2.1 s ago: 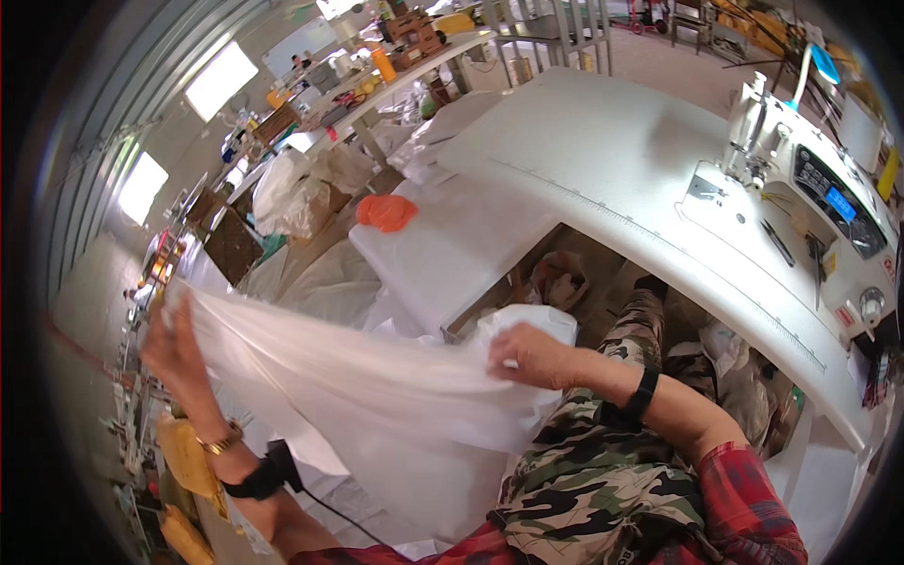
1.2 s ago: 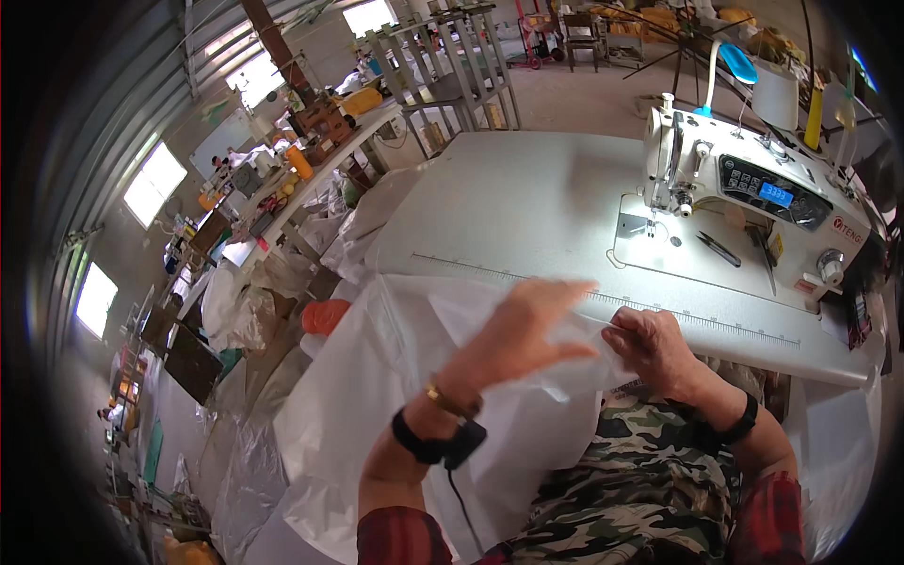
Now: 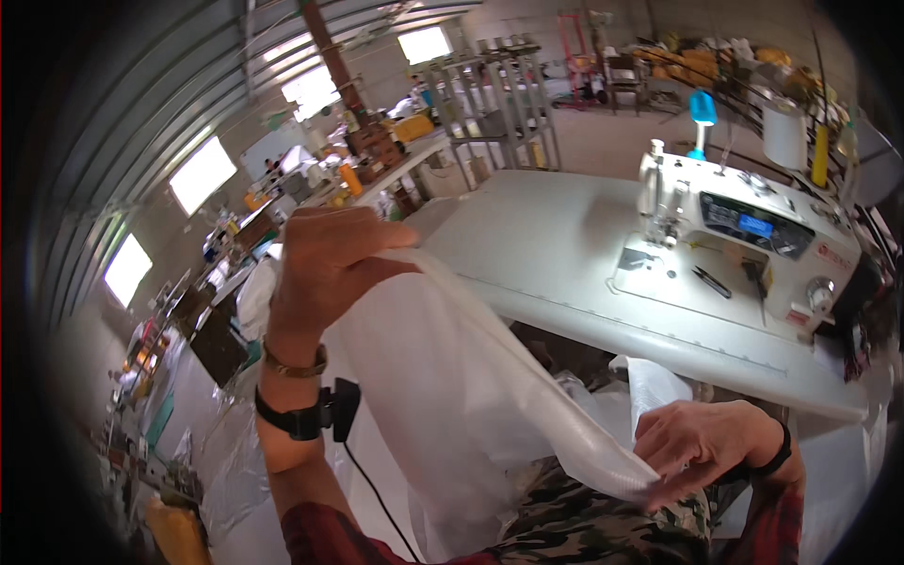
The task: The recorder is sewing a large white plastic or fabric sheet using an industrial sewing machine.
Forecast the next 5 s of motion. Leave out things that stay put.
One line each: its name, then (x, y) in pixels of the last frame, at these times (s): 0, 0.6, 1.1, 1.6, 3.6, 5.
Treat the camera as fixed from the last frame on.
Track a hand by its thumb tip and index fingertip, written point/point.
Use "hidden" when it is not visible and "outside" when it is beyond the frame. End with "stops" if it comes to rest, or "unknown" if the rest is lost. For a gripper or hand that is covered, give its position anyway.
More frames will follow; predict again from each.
large white woven sheet: (452, 403) (569, 419) (624, 387) (641, 423) (597, 366) (493, 372)
smaller white plastic sheet: hidden (844, 468) (844, 468) (844, 468) hidden (831, 441)
left hand: (417, 277)/(400, 243) (454, 210)/(450, 192) (545, 233)/(536, 236) (651, 416)/(684, 372) (678, 435)/(670, 422) (607, 376)/(609, 364)
right hand: (647, 511)/(664, 484) (635, 495)/(631, 511) (718, 436)/(721, 434) (684, 444)/(688, 445) unknown

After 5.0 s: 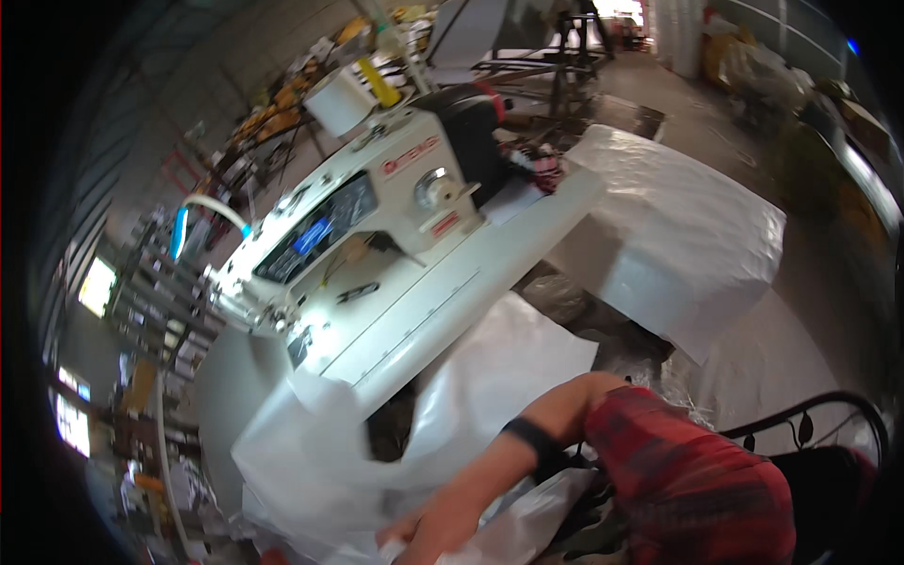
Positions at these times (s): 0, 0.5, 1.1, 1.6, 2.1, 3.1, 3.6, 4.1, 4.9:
large white woven sheet: (318, 537) outside (391, 563) (365, 559) (276, 508) (299, 526) (289, 522) (292, 541) (284, 544)
smaller white plastic sheet: (424, 438) (290, 467) (191, 493) (272, 440) (236, 445) (200, 455) hidden hidden hidden
left hand: (372, 449)/(366, 438) (361, 564)/(355, 557) outside/(347, 555) outside (353, 416)/(358, 403) (325, 398)/(329, 402) (379, 417)/(368, 414) (373, 425)/(366, 438) (328, 435)/(307, 444)
right hand: (415, 555)/(395, 551) (397, 333)/(408, 351) (352, 427)/(321, 430) (335, 410)/(334, 396) (306, 436)/(301, 425) (382, 349)/(393, 348) (362, 399)/(368, 407) (381, 426)/(371, 424) (363, 401)/(340, 395)

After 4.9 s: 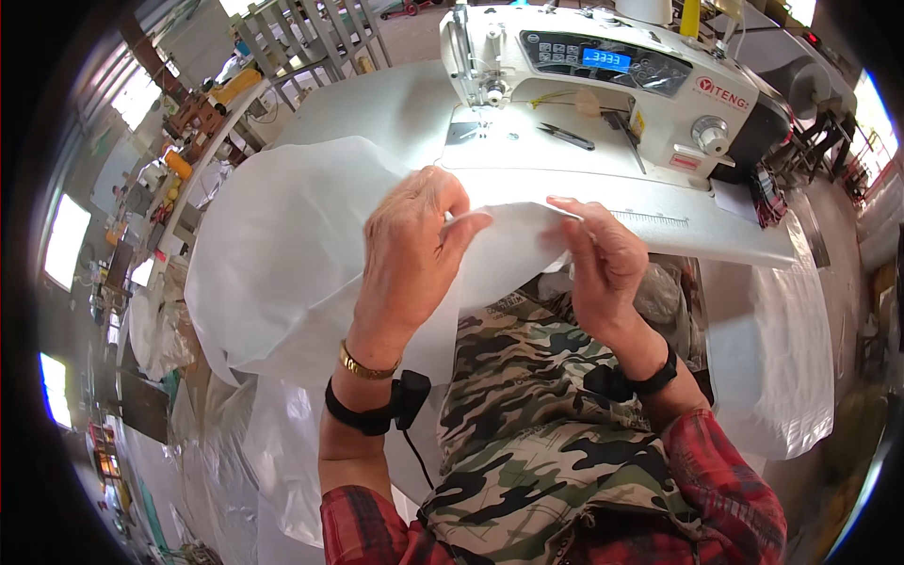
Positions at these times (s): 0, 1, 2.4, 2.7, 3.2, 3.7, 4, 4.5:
large white woven sheet: (311, 297) (402, 324) (421, 269) (413, 272) (406, 299) (410, 287) (467, 336) (472, 353)
smaller white plastic sheet: hidden hidden hidden hidden hidden hidden (333, 231) (378, 248)
left hand: (487, 222)/(459, 213) (380, 165)/(358, 179) (342, 112)/(339, 150) (338, 119)/(331, 160) (302, 135)/(293, 173) (308, 107)/(291, 147) (421, 194)/(423, 212) (507, 258)/(501, 265)
right hand: (561, 225)/(551, 199) (442, 242)/(437, 247) (425, 357)/(425, 304) (416, 341)/(420, 308) (490, 235)/(505, 230) (490, 251)/(495, 249) (577, 346)/(565, 349) (544, 292)/(534, 257)

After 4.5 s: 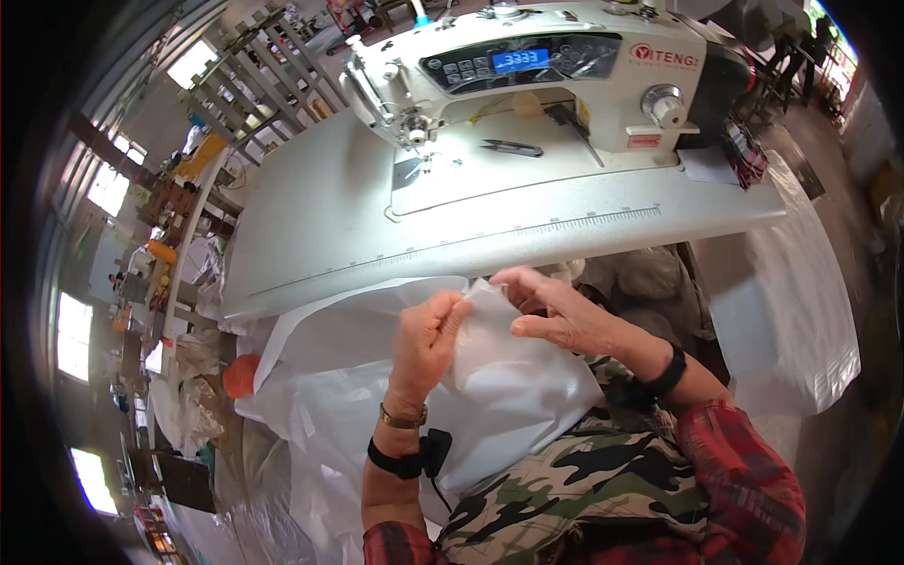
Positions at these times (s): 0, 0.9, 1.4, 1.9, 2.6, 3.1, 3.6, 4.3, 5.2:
large white woven sheet: (452, 403) (381, 411) (370, 412) (436, 377) (391, 336) (340, 343) (344, 343) (327, 349) (337, 311)
smaller white plastic sheet: (339, 325) (324, 339) (319, 334) (311, 333) (272, 296) (290, 304) (285, 307) (278, 311) (287, 282)
left hand: (465, 303)/(462, 309) (483, 273)/(485, 296) (475, 260)/(467, 268) (473, 224)/(449, 255) (417, 147)/(398, 160) (445, 179)/(437, 180) (441, 199)/(429, 188) (437, 228)/(427, 199) (418, 207)/(423, 193)
right hand: (508, 331)/(495, 292) (515, 329)/(494, 273) (530, 328)/(519, 277) (485, 251)/(481, 240) (464, 282)/(447, 233) (457, 199)/(449, 192) (453, 203)/(446, 193) (435, 202)/(434, 190) (429, 154)/(432, 153)

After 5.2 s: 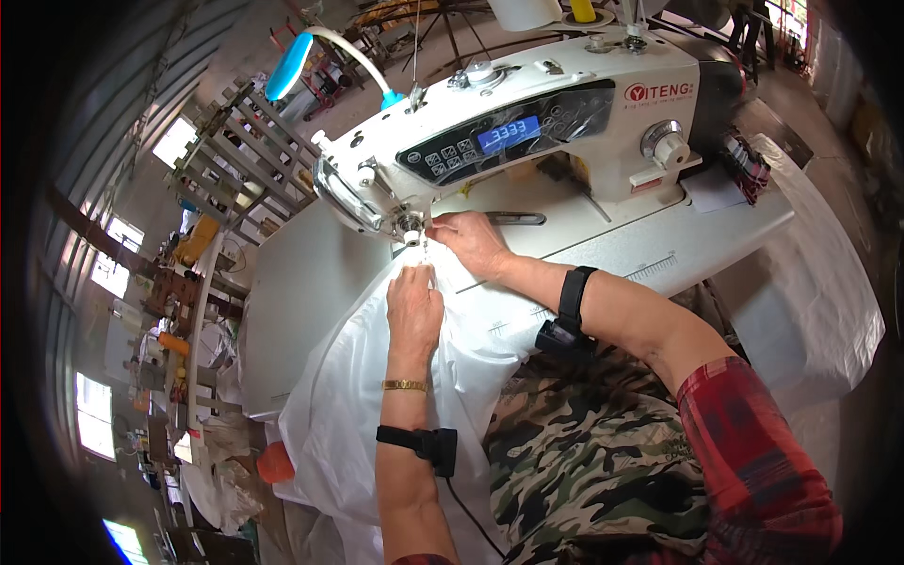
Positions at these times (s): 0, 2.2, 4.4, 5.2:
large white woven sheet: (367, 410) (409, 487) (411, 471) (399, 470)
smaller white plastic sheet: (311, 388) hidden (548, 424) (548, 424)
right hand: (430, 236)/(432, 231) (452, 283)/(449, 265) (487, 545)/(477, 539) (475, 428)/(473, 419)

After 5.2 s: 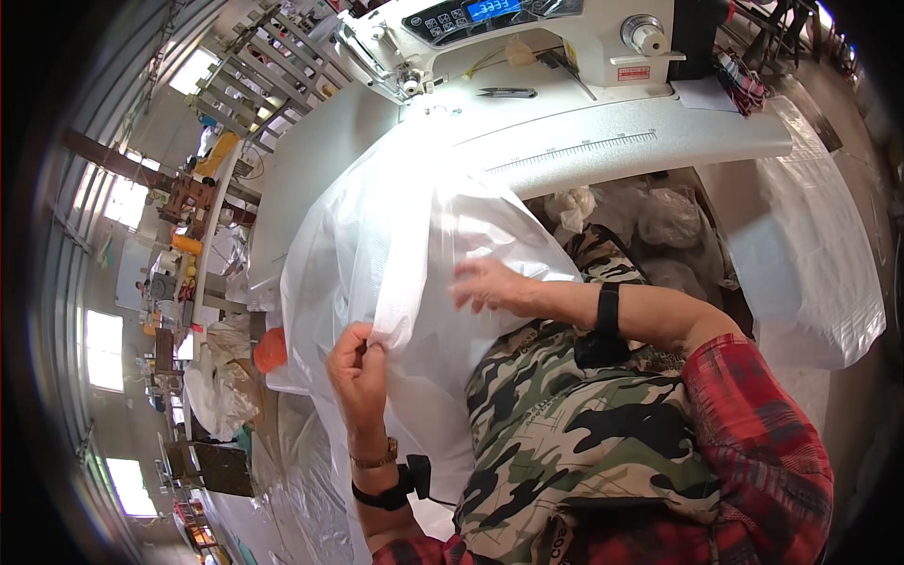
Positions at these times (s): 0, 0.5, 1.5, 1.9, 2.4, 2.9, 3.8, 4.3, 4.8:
large white woven sheet: (367, 304) (361, 308) (384, 312) (384, 299) (374, 309) (384, 316) (356, 295) (379, 344) (379, 347)
smaller white plastic sheet: (501, 240) (487, 230) (519, 264) (519, 264) (505, 263) (508, 286) hidden hidden hidden
left hand: (376, 345)/(382, 340) (364, 342)/(372, 335) (478, 356)/(483, 352) (465, 332)/(468, 334) (446, 324)/(454, 339) (476, 324)/(476, 329) (431, 361)/(434, 355) (466, 344)/(467, 339) (469, 341)/(450, 321)
right hand: (450, 283)/(452, 280) (470, 279)/(451, 260) (504, 409)/(502, 398) (499, 422)/(486, 410) (543, 276)/(551, 272) (500, 387)/(506, 372) (420, 380)/(409, 372) (449, 264)/(449, 256) (468, 319)/(458, 301)

